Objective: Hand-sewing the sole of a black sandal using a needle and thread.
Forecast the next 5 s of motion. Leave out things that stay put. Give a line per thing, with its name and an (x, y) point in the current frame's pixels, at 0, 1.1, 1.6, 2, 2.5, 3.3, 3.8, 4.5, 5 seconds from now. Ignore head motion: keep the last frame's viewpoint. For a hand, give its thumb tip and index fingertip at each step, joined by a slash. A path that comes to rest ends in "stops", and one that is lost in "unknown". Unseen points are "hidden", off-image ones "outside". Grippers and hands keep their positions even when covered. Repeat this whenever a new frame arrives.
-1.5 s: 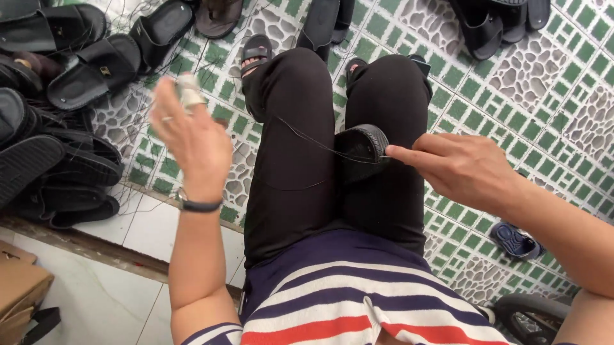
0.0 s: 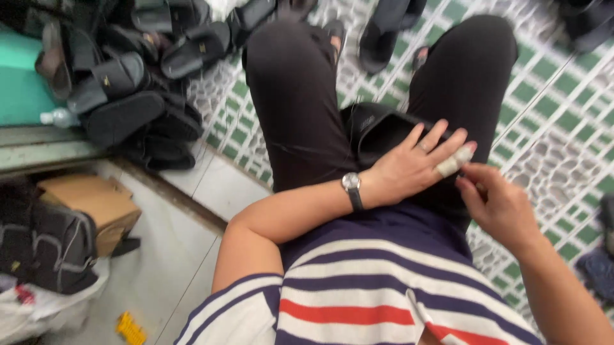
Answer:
black slide sandal: (386, 132) (413, 122) (428, 177) (409, 166) (427, 174) (433, 139) (433, 139) (429, 135) (441, 141)
wooden-handled sewing awl: (464, 174) (474, 172) (455, 203) (446, 202) (450, 207) (467, 172) (472, 166) (514, 203) (456, 191)
black thread: hidden (350, 124) hidden hidden hidden (379, 143) (375, 130) (369, 134) (350, 157)
left hand: (442, 167)/(469, 143) (451, 150)/(478, 131) (393, 190)/(437, 150) (382, 173)/(434, 140) (433, 228)/(444, 188) (315, 106)/(308, 101) (455, 182)/(466, 173) (454, 175)/(476, 155) (447, 205)/(453, 170)
right hand: (463, 185)/(469, 170) (467, 173)/(477, 160) (461, 214)/(464, 195) (455, 214)/(458, 196) (455, 218)/(457, 199) (471, 186)/(479, 172) (472, 173)/(476, 159) (530, 220)/(508, 178) (446, 200)/(447, 196)

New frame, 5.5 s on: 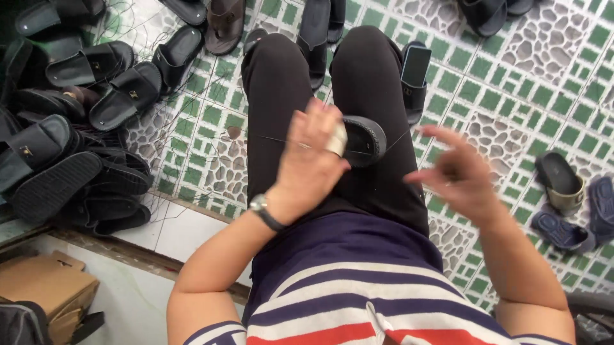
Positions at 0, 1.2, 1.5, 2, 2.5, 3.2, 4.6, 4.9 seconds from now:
black slide sandal: (361, 140) (353, 130) (355, 134) (345, 131) (347, 130) (344, 139) (344, 139) (354, 137)
wooden-handled sewing awl: (445, 178) (379, 151) (378, 152) (381, 157) (400, 166) (598, 180) (377, 151) (381, 154)
black thread: (353, 150) (286, 122) (286, 122) (292, 127) (296, 128) (302, 138) (338, 141) (278, 121)
left hand: (340, 149)/(330, 127) (355, 161)/(344, 136) (368, 164)/(355, 137) (355, 158)/(362, 149) (365, 160)/(366, 136) (260, 126)/(250, 130) (293, 143)/(294, 101) (365, 167)/(352, 138)
right hand: (443, 172)/(451, 137) (404, 154)/(376, 142) (394, 155)/(375, 142) (384, 163)/(379, 145) (413, 181)/(399, 162) (536, 198)/(557, 198) (400, 154)/(375, 141) (403, 159)/(374, 144)

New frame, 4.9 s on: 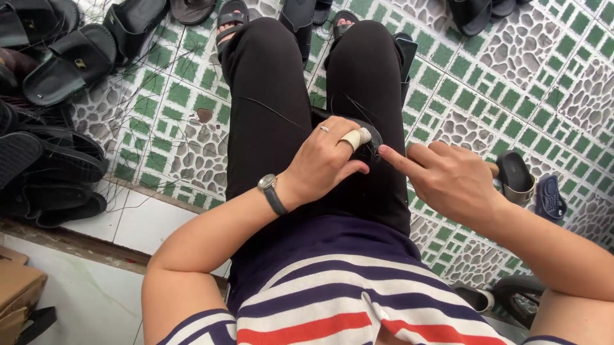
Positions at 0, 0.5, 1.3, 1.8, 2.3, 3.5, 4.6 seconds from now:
black slide sandal: (363, 136) (364, 149) (389, 191) (368, 166) (362, 160) (376, 150) (350, 173)
wooden-handled sewing awl: (390, 156) (397, 162) (445, 206) (393, 176) (384, 176) (437, 207) (392, 198)
black thread: (278, 113) (275, 111) (300, 144) (298, 147) (301, 150) (297, 141) hidden
left hand: (372, 169)/(360, 137) (355, 149)/(357, 125) (143, 148)/(127, 128) (377, 200)/(377, 182) (363, 196)/(376, 185) (372, 192)/(378, 148) (349, 157)/(357, 166)
right hand: (413, 163)/(384, 145) (400, 160)/(397, 147) (406, 222)/(409, 213) (400, 194)/(401, 178) (395, 189)/(394, 170) (413, 188)/(401, 187) (395, 174)/(370, 162)

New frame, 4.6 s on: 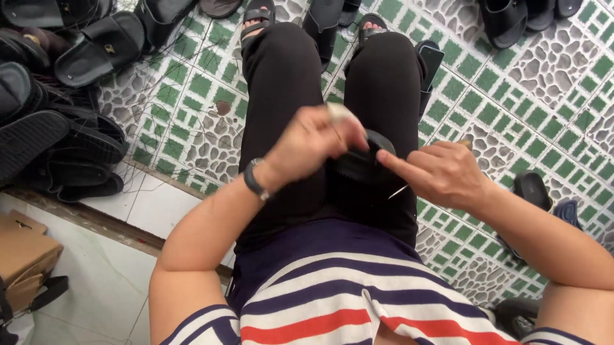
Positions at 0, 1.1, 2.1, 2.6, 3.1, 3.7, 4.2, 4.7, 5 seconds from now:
black slide sandal: (363, 159) (363, 142) (355, 141) (355, 141) (352, 132) (367, 127) (367, 144) stops
wooden-handled sewing awl: (401, 190) (392, 162) (389, 159) (389, 162) (435, 169) (398, 176) (450, 174) (404, 171) (435, 168)
black thread: hidden (288, 132) (305, 169) (302, 173) (303, 158) (317, 154) (360, 159) (345, 154) (377, 130)
left hand: (363, 143)/(370, 153) (374, 172)/(369, 145) (347, 199)/(349, 206) (369, 169)/(369, 146) (382, 172)/(386, 142) (382, 184)/(376, 156) (342, 152)/(335, 123) (322, 97)/(332, 114) (362, 174)/(361, 168)
right hand: (405, 166)/(381, 154) (419, 166)/(392, 147) (394, 168)/(390, 146) (396, 171)/(395, 156) (462, 193)/(430, 161) (388, 178)/(386, 176) (440, 153)/(437, 124) (399, 154)/(378, 144) (419, 180)/(423, 143)

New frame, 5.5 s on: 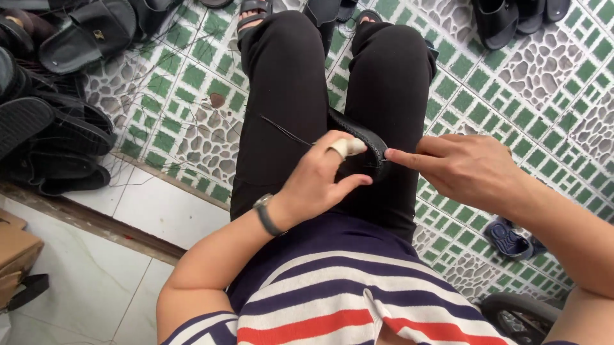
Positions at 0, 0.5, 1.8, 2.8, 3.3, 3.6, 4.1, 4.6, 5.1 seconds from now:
black slide sandal: (363, 144) (355, 147) (373, 135) (388, 133) (370, 126) (376, 134) (377, 126) (377, 126) (365, 126)
wooden-handled sewing awl: (391, 160) (391, 170) (401, 182) (412, 211) (568, 212) (414, 191) (402, 189) (394, 171) (392, 175)
black thread: (288, 132) (288, 132) (309, 157) (308, 148) (322, 140) (329, 143) (340, 149) (353, 155) (300, 135)
left hand: (366, 177)/(361, 147) (378, 180)/(371, 155) (380, 203)/(395, 195) (381, 192)/(406, 152) (249, 99)/(244, 94) (358, 178)/(348, 164) (379, 153)/(375, 153) (329, 155)/(341, 118) (381, 184)/(379, 155)
right hand: (424, 168)/(393, 150) (413, 177)/(393, 158) (404, 189)/(404, 170) (406, 210)/(400, 207) (557, 210)/(558, 211) (401, 189)/(405, 158) (403, 173)/(384, 163) (418, 178)/(397, 161) (404, 184)/(388, 164)

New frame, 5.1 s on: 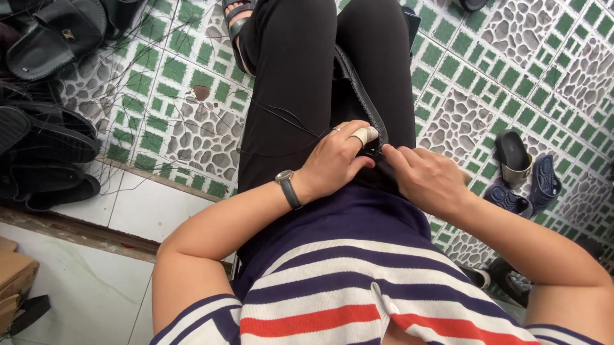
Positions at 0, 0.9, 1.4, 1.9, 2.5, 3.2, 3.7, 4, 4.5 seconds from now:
black slide sandal: (357, 105) (369, 96) (375, 99) (371, 97) (371, 97) (371, 97) (371, 97) (371, 97) (360, 95)
wooden-handled sewing awl: (388, 154) (393, 161) (403, 177) (559, 186) (385, 176) (388, 174) (418, 178) (385, 154) (384, 157)
black thread: (292, 121) (298, 120) (291, 126) (301, 116) hidden hidden hidden (309, 141) (287, 128)
left hand: (377, 163)/(373, 134) (379, 163)/(386, 147) (359, 172)/(384, 137) (241, 84)/(233, 87) (390, 159)/(396, 165) (382, 147)/(387, 160) (345, 145)/(344, 142) (247, 98)/(239, 59) (372, 166)/(367, 137)
right hand: (401, 162)/(383, 143) (416, 176)/(396, 150) (389, 179)/(384, 179) (545, 186)/(568, 191) (391, 155)/(383, 152) (388, 158)/(382, 151) (406, 182)/(405, 150) (404, 160)/(385, 145) (403, 164)/(382, 147)

